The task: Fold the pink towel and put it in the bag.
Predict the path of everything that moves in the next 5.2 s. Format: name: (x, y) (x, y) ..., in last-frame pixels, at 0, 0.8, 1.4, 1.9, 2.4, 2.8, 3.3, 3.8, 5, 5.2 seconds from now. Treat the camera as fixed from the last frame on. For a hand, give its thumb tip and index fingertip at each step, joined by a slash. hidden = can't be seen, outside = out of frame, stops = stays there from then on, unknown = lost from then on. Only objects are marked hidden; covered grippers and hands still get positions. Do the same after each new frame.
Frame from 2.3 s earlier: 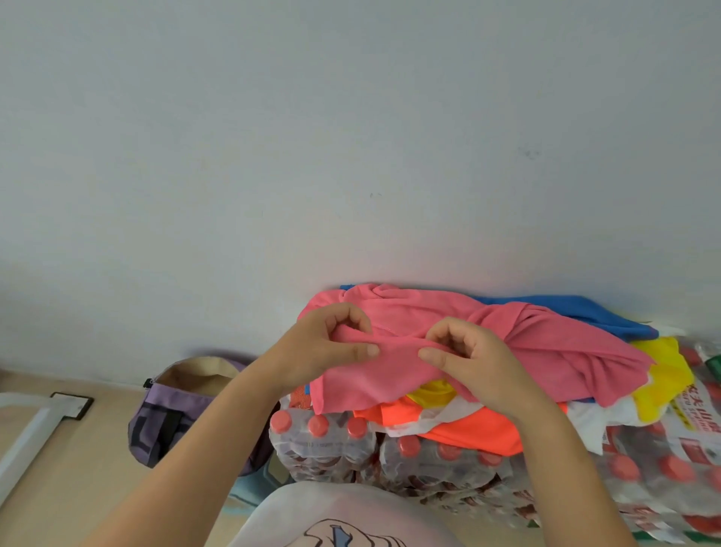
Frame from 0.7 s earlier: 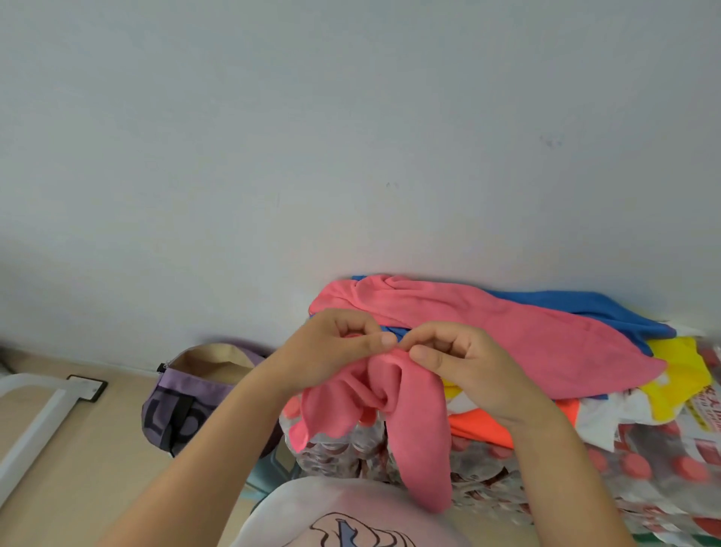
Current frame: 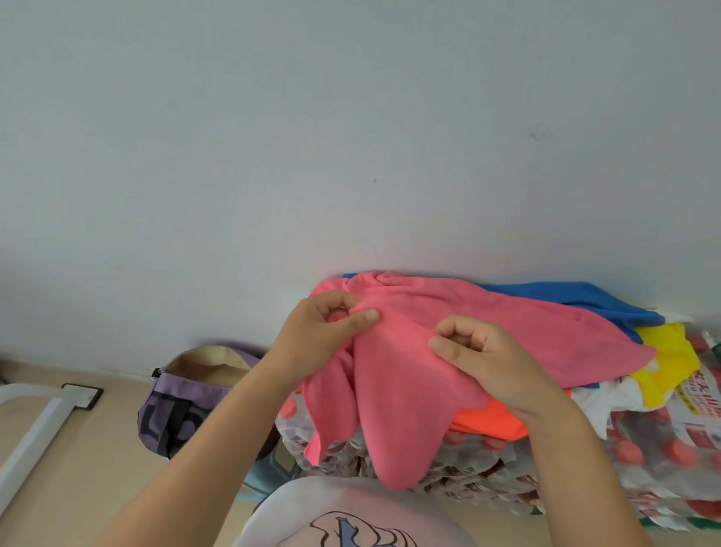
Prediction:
pink towel: (394, 383) (388, 387) (367, 380) (377, 389) (369, 383) (360, 384) (361, 390) (331, 360) (160, 337) (148, 293)
left hand: (377, 311)/(365, 319) (381, 333)/(377, 337) (369, 306)/(375, 312) (364, 298)/(378, 306) (377, 316)/(389, 310) (353, 322)/(358, 321) (333, 336)/(330, 340) (254, 298)/(255, 299) (113, 209)/(107, 225) (152, 225)/(133, 239)
right hand: (429, 341)/(428, 347) (404, 344)/(406, 336) (387, 329)/(382, 324) (377, 310)/(378, 309) (379, 307)/(392, 306) (378, 358)/(379, 341) (378, 351)/(396, 349) (394, 306)/(389, 299) (261, 240)/(279, 243) (184, 270)/(186, 260)

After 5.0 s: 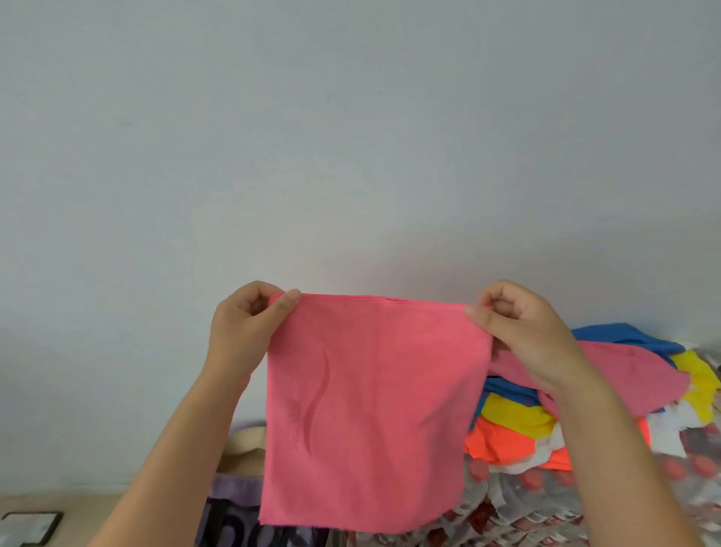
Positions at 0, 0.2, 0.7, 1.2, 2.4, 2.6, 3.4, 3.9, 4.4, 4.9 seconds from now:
pink towel: (372, 408) (383, 365) (470, 399) (486, 390) (446, 361) (449, 396) (454, 415) (448, 415) (433, 436) (434, 442)
left hand: (296, 292)/(289, 307) (365, 304)/(346, 317) (454, 302)/(459, 323) (465, 318)/(456, 317) (430, 332)/(428, 330) (419, 327)/(381, 300) (422, 347)/(409, 354) (423, 431)/(410, 417) (416, 435)/(401, 408) (410, 425)/(384, 444)
right hand: (468, 309)/(477, 310) (433, 340)/(433, 332) (456, 323)/(464, 317) (530, 327)/(538, 330) (476, 355)/(469, 325) (486, 348)/(487, 308) (488, 342)/(493, 359) (484, 425)/(485, 414) (454, 425)/(459, 414) (458, 430)/(469, 426)

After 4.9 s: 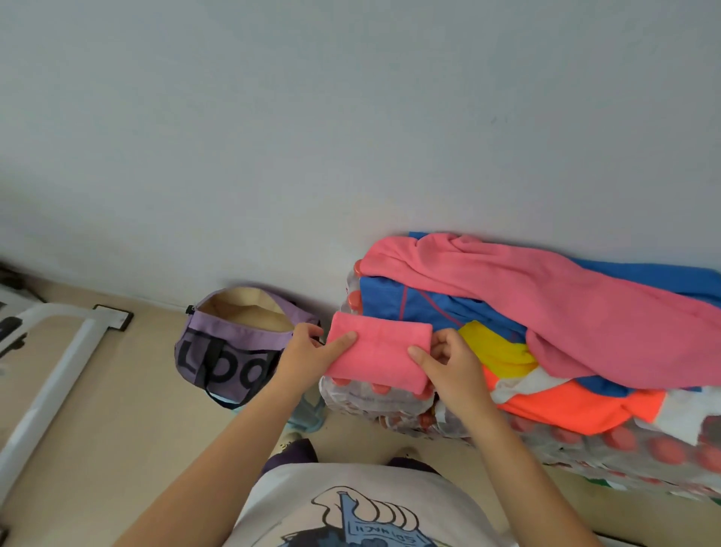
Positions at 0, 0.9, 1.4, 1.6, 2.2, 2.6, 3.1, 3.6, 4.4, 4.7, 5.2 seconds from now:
pink towel: (379, 352) (256, 322) (240, 290) (213, 317) (257, 369) (245, 335) (247, 366) (240, 361) (247, 359) stops
pink towel: (546, 299) (546, 299) (546, 299) (546, 299) (546, 299) (546, 299) (546, 299) (546, 299) (546, 299) (520, 293) (449, 348)
purple duffel bag: (240, 345) (219, 332) (232, 339) (219, 340) (222, 340) (223, 340) (221, 339) (222, 341) (228, 358) stops
left hand: (356, 330)/(329, 341) (206, 318)/(212, 312) (214, 331)/(209, 341) (192, 343)/(195, 350) (198, 352)/(201, 345) (200, 355)/(204, 346) (198, 357)/(205, 351) (206, 357)/(210, 353) (418, 312)/(418, 284) (427, 297)/(418, 279) (524, 307)/(481, 317)
right hand: (410, 348)/(425, 346) (247, 310)/(257, 308) (234, 299)/(242, 288) (210, 325)/(217, 311) (251, 360)/(264, 362) (243, 337)/(248, 333) (240, 360)/(253, 362) (244, 351)/(260, 351) (519, 314)/(538, 294) (529, 311)/(534, 311) (540, 314)/(538, 322)

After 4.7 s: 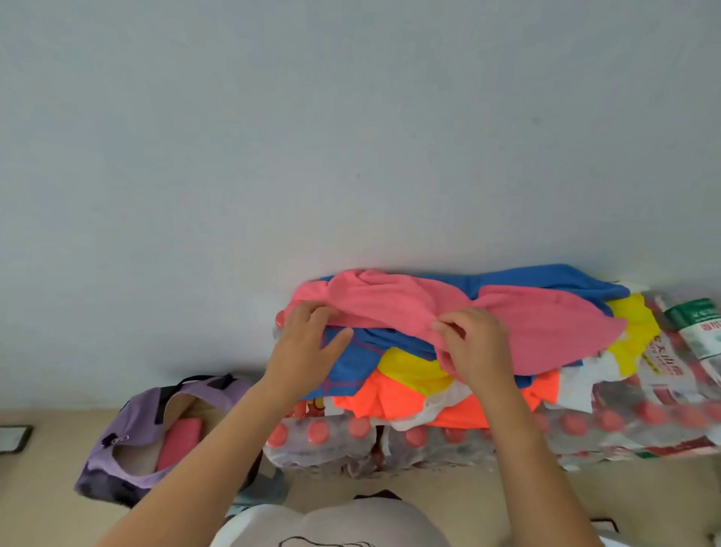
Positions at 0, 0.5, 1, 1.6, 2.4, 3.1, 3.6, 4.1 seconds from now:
pink towel: (445, 309) (392, 376) (368, 387) (361, 350) (363, 354) (364, 342) (373, 376) (368, 359)
left hand: (344, 334)/(334, 318) (409, 329)/(379, 345) (349, 403)/(328, 390) (324, 354)/(310, 321) (331, 361)/(329, 366) (310, 348)/(310, 348) (334, 367)/(331, 378) (288, 320)/(273, 369)
right hand: (436, 327)/(440, 326) (424, 332)/(429, 338) (396, 385)/(391, 354) (400, 343)/(403, 325) (397, 363)/(398, 350) (424, 305)/(421, 315) (349, 368)/(351, 367) (389, 327)/(384, 323)

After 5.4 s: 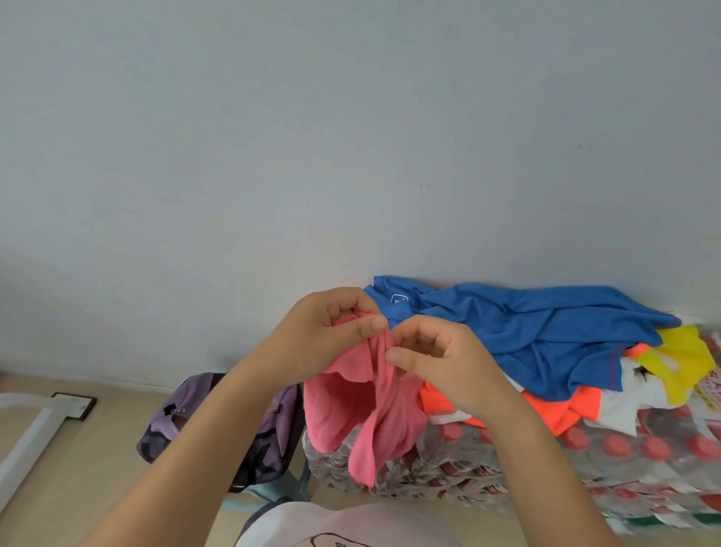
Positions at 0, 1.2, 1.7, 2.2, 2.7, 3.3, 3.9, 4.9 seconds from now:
pink towel: (366, 395) (366, 367) (372, 387) (370, 386) (375, 387) (374, 375) (372, 386) (373, 359)
left hand: (386, 320)/(380, 327) (338, 279)/(342, 286) (393, 329)/(390, 343) (367, 306)/(365, 325) (388, 328)/(393, 306) (370, 277)/(362, 268) (365, 298)/(382, 306) (355, 272)/(361, 275)
right hand: (385, 354)/(383, 344) (414, 352)/(411, 358) (400, 347)/(385, 335) (404, 347)/(394, 336) (397, 343)/(381, 336) (379, 311)/(373, 296) (368, 317)/(366, 312) (387, 321)/(392, 337)

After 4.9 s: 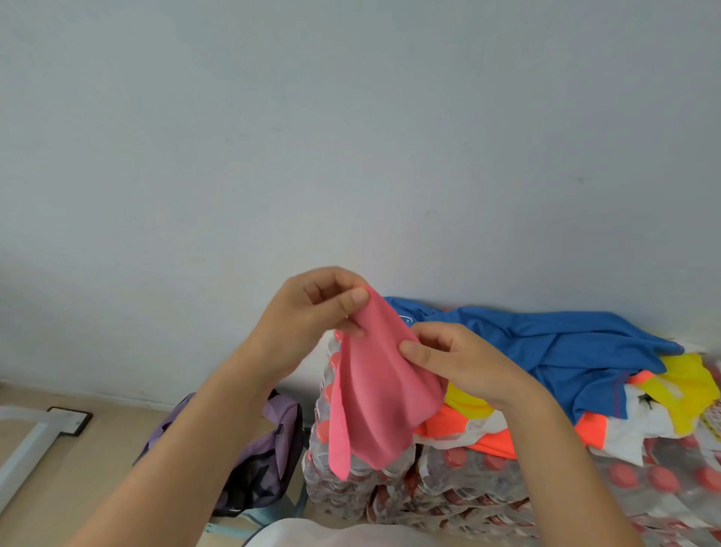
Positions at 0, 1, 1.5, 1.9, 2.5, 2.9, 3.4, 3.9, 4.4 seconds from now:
pink towel: (381, 381) (387, 381) (397, 408) (394, 405) (392, 398) (392, 393) (392, 373) (374, 349) (377, 304)
left hand: (365, 295)/(371, 298) (311, 317)/(316, 313) (411, 365)/(405, 361) (400, 360)/(395, 361) (390, 343)/(398, 338) (389, 341)/(392, 342) (307, 312)/(312, 313) (281, 230)/(285, 239) (396, 215)/(395, 225)
right hand: (395, 343)/(399, 359) (439, 349)/(432, 343) (408, 356)/(401, 355) (419, 363)/(413, 349) (431, 348)/(431, 350) (423, 356)/(423, 351) (475, 324)/(469, 320) (487, 260)/(494, 267) (406, 236)/(398, 229)

